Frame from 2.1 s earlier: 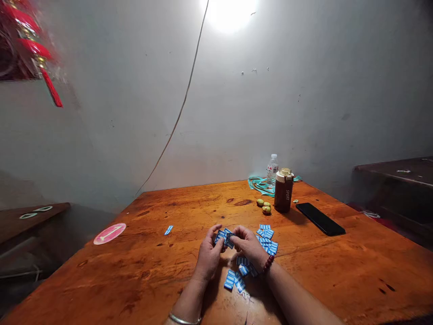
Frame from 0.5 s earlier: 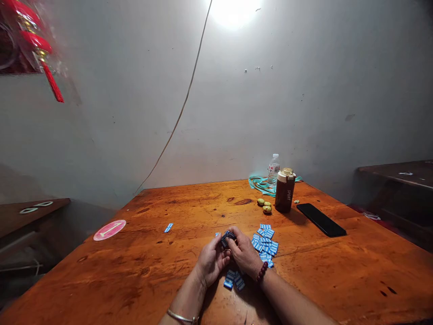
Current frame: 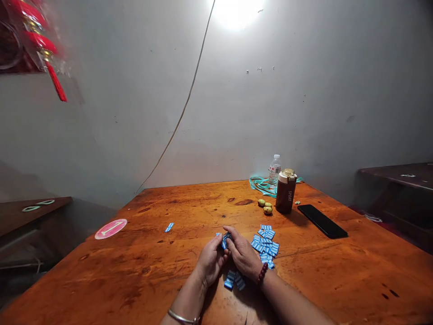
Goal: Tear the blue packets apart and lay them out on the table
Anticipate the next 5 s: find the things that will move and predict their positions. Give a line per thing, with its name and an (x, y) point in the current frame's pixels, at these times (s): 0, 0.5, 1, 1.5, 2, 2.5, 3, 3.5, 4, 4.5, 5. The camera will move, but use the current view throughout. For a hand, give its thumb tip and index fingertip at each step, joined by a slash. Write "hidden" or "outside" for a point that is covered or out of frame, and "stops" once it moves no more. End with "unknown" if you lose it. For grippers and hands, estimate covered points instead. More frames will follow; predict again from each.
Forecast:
stack of blue packets: (226, 241) (226, 241) (225, 242) (224, 241) (223, 243) (223, 246) (230, 236) (229, 237) (232, 241) (236, 232) (237, 235)
left hand: (224, 236)/(226, 238) (224, 237)/(227, 236) (225, 237)/(228, 236) (223, 236)/(227, 238) (223, 236)/(225, 239) (225, 237)/(225, 239) (228, 236)/(229, 241) (230, 236)/(231, 243) (231, 239)/(231, 239) (220, 231)/(221, 230) (217, 229)/(216, 228)
right hand: (228, 240)/(223, 228) (228, 241)/(223, 228) (228, 241)/(224, 224) (229, 239)/(223, 231) (226, 243)/(222, 230) (228, 242)/(223, 241) (235, 233)/(232, 232) (233, 235)/(226, 233) (234, 239)/(233, 242) (238, 228)/(237, 231) (241, 231)/(238, 232)

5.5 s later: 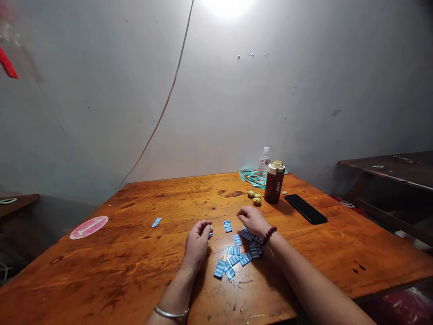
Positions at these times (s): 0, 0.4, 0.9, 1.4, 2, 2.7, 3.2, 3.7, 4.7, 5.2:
left hand: (212, 227)/(213, 225) (224, 235)/(227, 237) (221, 233)/(224, 234) (217, 230)/(221, 233) (227, 235)/(228, 226) (229, 234)/(229, 221) (231, 236)/(233, 234) (233, 240)/(236, 239) (222, 225)/(224, 227) (222, 225)/(223, 227)
right hand: (240, 217)/(237, 219) (240, 236)/(240, 239) (244, 224)/(243, 220) (226, 233)/(226, 222) (235, 226)/(230, 215) (235, 230)/(227, 218) (254, 221)/(252, 217) (248, 229)/(250, 233) (236, 242)/(234, 239) (235, 250)/(234, 251)

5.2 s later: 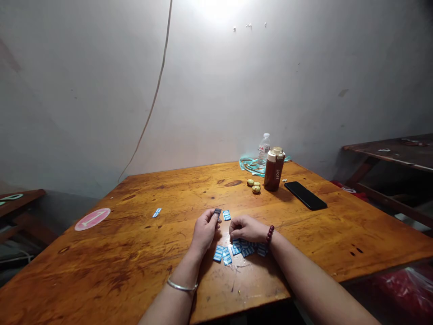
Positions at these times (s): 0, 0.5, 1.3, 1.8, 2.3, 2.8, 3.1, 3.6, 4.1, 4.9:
small bunch of blue packets: (217, 212) (228, 223) (226, 217) (225, 216) (225, 216) (220, 214) (223, 216) (225, 216) stops
left hand: (220, 214)/(221, 215) (230, 220)/(233, 221) (230, 219)/(230, 223) (229, 218)/(226, 224) (228, 217)/(226, 221) (222, 215)/(220, 217) (225, 217)/(223, 219) (227, 218)/(229, 221) (229, 220)/(230, 226) (229, 220)/(231, 222)
right hand: (232, 237)/(232, 238) (230, 216)/(228, 217) (229, 215)/(232, 218) (227, 217)/(230, 218) (227, 216)/(230, 217) (233, 212)/(236, 210) (231, 216)/(224, 212) (229, 218)/(224, 217) (229, 222)/(225, 216) (230, 213)/(232, 220)

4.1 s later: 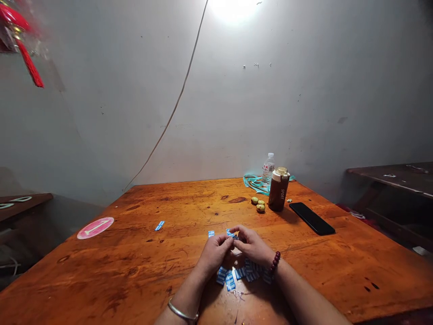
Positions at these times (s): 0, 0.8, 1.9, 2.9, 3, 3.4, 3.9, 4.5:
small bunch of blue packets: (231, 234) (232, 237) (218, 226) (231, 241) (231, 240) (221, 230) (226, 233) (229, 232)
blue striped packet: (230, 281) (230, 281) (230, 281) (230, 281) (230, 281) (230, 281) (229, 237) hidden
left hand: (235, 238)/(235, 245) (235, 238)/(236, 241) (219, 227)/(219, 228) (233, 240)/(234, 246) (234, 242)/(235, 246) (220, 229)/(222, 231) (225, 233)/(226, 235) (229, 233)/(230, 235)
right hand: (234, 241)/(230, 233) (236, 231)/(238, 239) (225, 267)/(223, 268) (232, 242)/(231, 238) (232, 242)/(231, 236) (233, 281)/(229, 268) (229, 245)/(233, 247) (231, 235)/(236, 242)

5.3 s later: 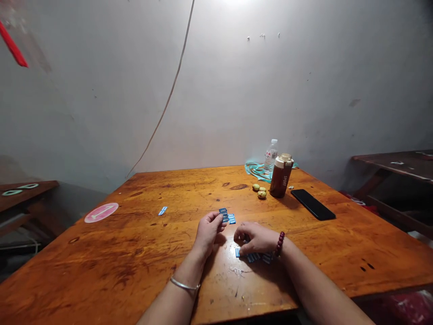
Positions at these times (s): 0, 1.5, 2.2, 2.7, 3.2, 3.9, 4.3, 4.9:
small bunch of blue packets: (223, 214) (227, 215) (228, 218) (232, 220) (232, 220) (226, 214) (227, 216) (228, 219)
left hand: (224, 214)/(224, 214) (228, 217)/(227, 219) (231, 219)/(228, 220) (231, 217)/(231, 221) (235, 222)/(236, 222) (227, 217)/(228, 219) (230, 218)/(229, 220) (229, 219)/(229, 222)
right hand: (241, 254)/(239, 244) (239, 238)/(235, 238) (232, 222)/(234, 222) (235, 217)/(237, 221) (234, 217)/(238, 221) (250, 237)/(248, 233) (248, 232)/(247, 229) (250, 232)/(247, 231)

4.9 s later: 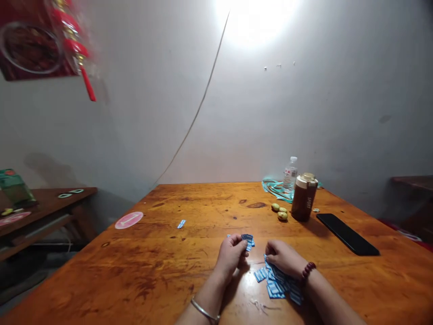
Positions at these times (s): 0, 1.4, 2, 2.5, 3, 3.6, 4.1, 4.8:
left hand: (248, 240)/(247, 243) (252, 244)/(251, 246) (252, 241)/(252, 245) (253, 243)/(254, 249) (245, 234)/(253, 242) (244, 235)/(248, 246) (242, 231)/(250, 238) (247, 237)/(251, 239)
right hand: (270, 257)/(267, 256) (251, 243)/(252, 241) (253, 238)/(255, 242) (252, 242)/(250, 238) (252, 239)/(254, 243) (254, 244)/(245, 237) (254, 237)/(253, 243) (255, 236)/(253, 241)

